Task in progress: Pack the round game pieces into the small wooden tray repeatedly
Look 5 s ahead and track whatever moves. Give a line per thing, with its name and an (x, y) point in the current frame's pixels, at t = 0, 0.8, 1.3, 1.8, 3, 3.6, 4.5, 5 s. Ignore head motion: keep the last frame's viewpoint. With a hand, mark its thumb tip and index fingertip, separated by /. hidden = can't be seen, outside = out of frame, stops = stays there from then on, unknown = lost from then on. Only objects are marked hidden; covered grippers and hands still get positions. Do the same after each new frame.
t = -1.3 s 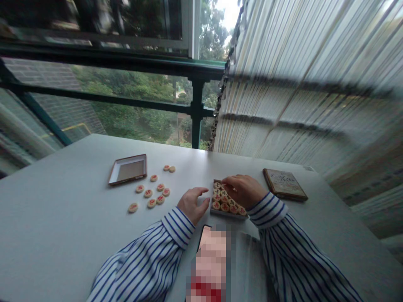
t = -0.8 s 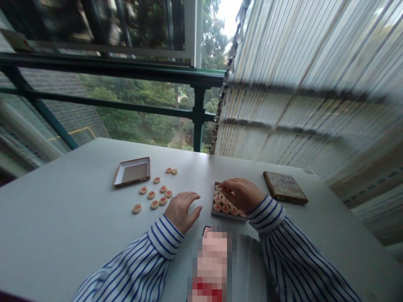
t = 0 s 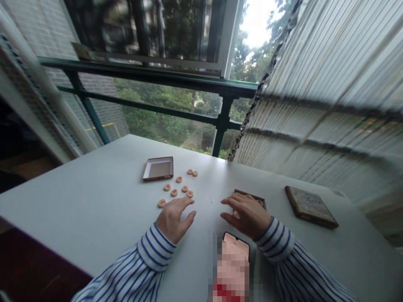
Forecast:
round wooden game piece with red character: (162, 203) (162, 203) (162, 203) (162, 203) (167, 205) (176, 202) (206, 199) (219, 197)
left hand: (193, 211)/(194, 201) (168, 204)/(168, 196) (166, 206)/(166, 198) (164, 206)/(162, 197) (169, 205)/(166, 202) (177, 204)/(177, 199) (206, 202)/(206, 194) (219, 201)/(220, 192)
right hand: (223, 215)/(221, 204) (201, 213)/(200, 207) (188, 210)/(187, 206) (187, 212)/(185, 210) (190, 209)/(187, 208) (206, 197)/(202, 195) (234, 198)/(230, 195) (245, 201)/(240, 197)

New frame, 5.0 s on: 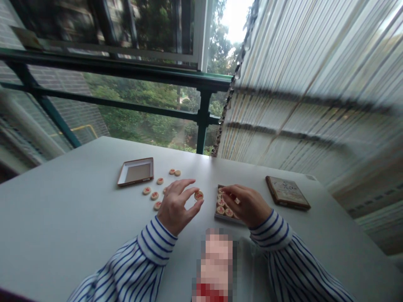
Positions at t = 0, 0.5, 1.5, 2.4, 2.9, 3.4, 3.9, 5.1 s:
round wooden game piece with red character: (199, 195) (211, 194) (223, 196) stops
left hand: (199, 199)/(200, 190) (212, 198)/(212, 189) (224, 201)/(224, 192) (225, 205)/(226, 195) (226, 206)/(227, 195) (222, 203)/(225, 196) (221, 202)/(223, 198) (220, 201)/(222, 197)
right hand: (226, 196)/(221, 192) (231, 195)/(227, 192) (235, 195)/(232, 194) (229, 199)/(227, 199) stops

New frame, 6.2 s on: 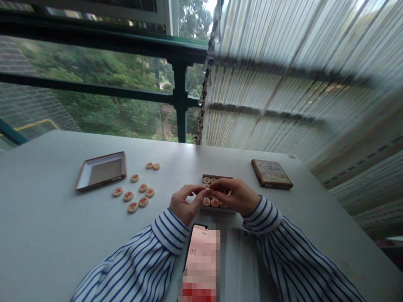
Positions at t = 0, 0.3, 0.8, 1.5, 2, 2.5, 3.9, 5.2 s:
round wooden game piece with red character: (208, 190) (208, 190) (209, 189) (209, 188) (209, 187) (207, 189) (225, 189) (223, 193)
right hand: (210, 193)/(208, 191) (212, 193)/(207, 192) (213, 192)/(208, 191) (209, 194)/(207, 190) (213, 191)/(208, 189) (209, 196)/(206, 190) (224, 192)/(223, 189) (224, 196)/(224, 194)

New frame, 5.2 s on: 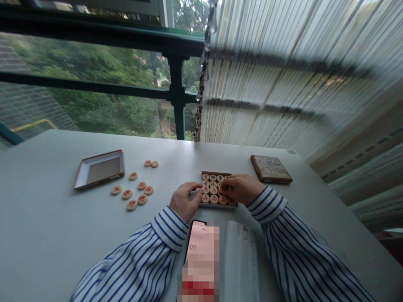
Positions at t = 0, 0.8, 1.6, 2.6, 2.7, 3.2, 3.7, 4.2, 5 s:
left hand: (201, 190)/(203, 187) (201, 191)/(203, 188) (201, 191)/(203, 188) (202, 191)/(203, 187) (201, 190)/(203, 187) (200, 190)/(202, 186) (197, 188)/(199, 185) (193, 196)/(197, 191) (169, 203)/(174, 198)
right hand: (224, 192)/(223, 190) (225, 192)/(223, 191) (224, 193)/(221, 191) (226, 189)/(223, 186) (228, 182)/(225, 180) (230, 173)/(227, 171) (226, 176)/(224, 175) (220, 179)/(217, 178) (195, 187)/(189, 185)

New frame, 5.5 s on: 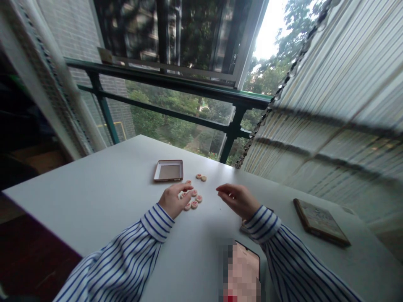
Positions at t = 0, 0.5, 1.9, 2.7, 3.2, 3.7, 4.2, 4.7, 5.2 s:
round wooden game piece with red character: hidden hidden (176, 188) (181, 186) (186, 187) (189, 189) (194, 190) (202, 193) (209, 195)
left hand: (192, 191)/(193, 190) (177, 188)/(178, 185) (178, 190)/(177, 187) (182, 188)/(181, 184) (186, 192)/(185, 186) (188, 192)/(188, 186) (192, 190)/(193, 188) (200, 192)/(201, 190) (208, 193)/(208, 191)
right hand: (220, 194)/(216, 193) (203, 187)/(200, 187) (187, 188)/(183, 188) (185, 184)/(181, 187) (187, 186)/(184, 188) (192, 188)/(188, 188) (197, 190)/(193, 189) (204, 192)/(200, 192) (212, 194)/(207, 194)

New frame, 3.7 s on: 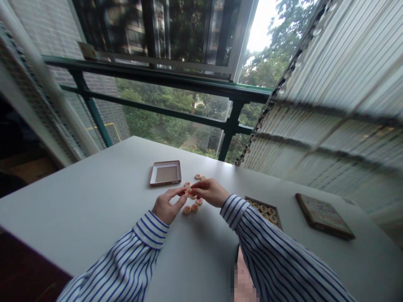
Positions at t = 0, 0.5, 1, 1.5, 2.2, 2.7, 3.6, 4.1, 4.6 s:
round wooden game piece with red character: (188, 192) (194, 193) (202, 196) (210, 198) (223, 201) (233, 205) (247, 211) (252, 212) (254, 214)
left hand: (187, 195)/(187, 189) (191, 194)/(193, 191) (200, 195)/(201, 192) (208, 196)/(208, 194) (220, 200)/(219, 197) (229, 203)/(229, 201) (243, 208)/(243, 206) (250, 209)/(249, 208) (251, 210)/(251, 209)
right hand: (191, 191)/(187, 191) (197, 193)/(193, 193) (205, 196)/(200, 195) (213, 197)/(208, 197) (225, 201)/(219, 201) (236, 205)/(230, 204) (251, 212)/(243, 209) (258, 214)/(249, 210) (259, 215)/(251, 212)

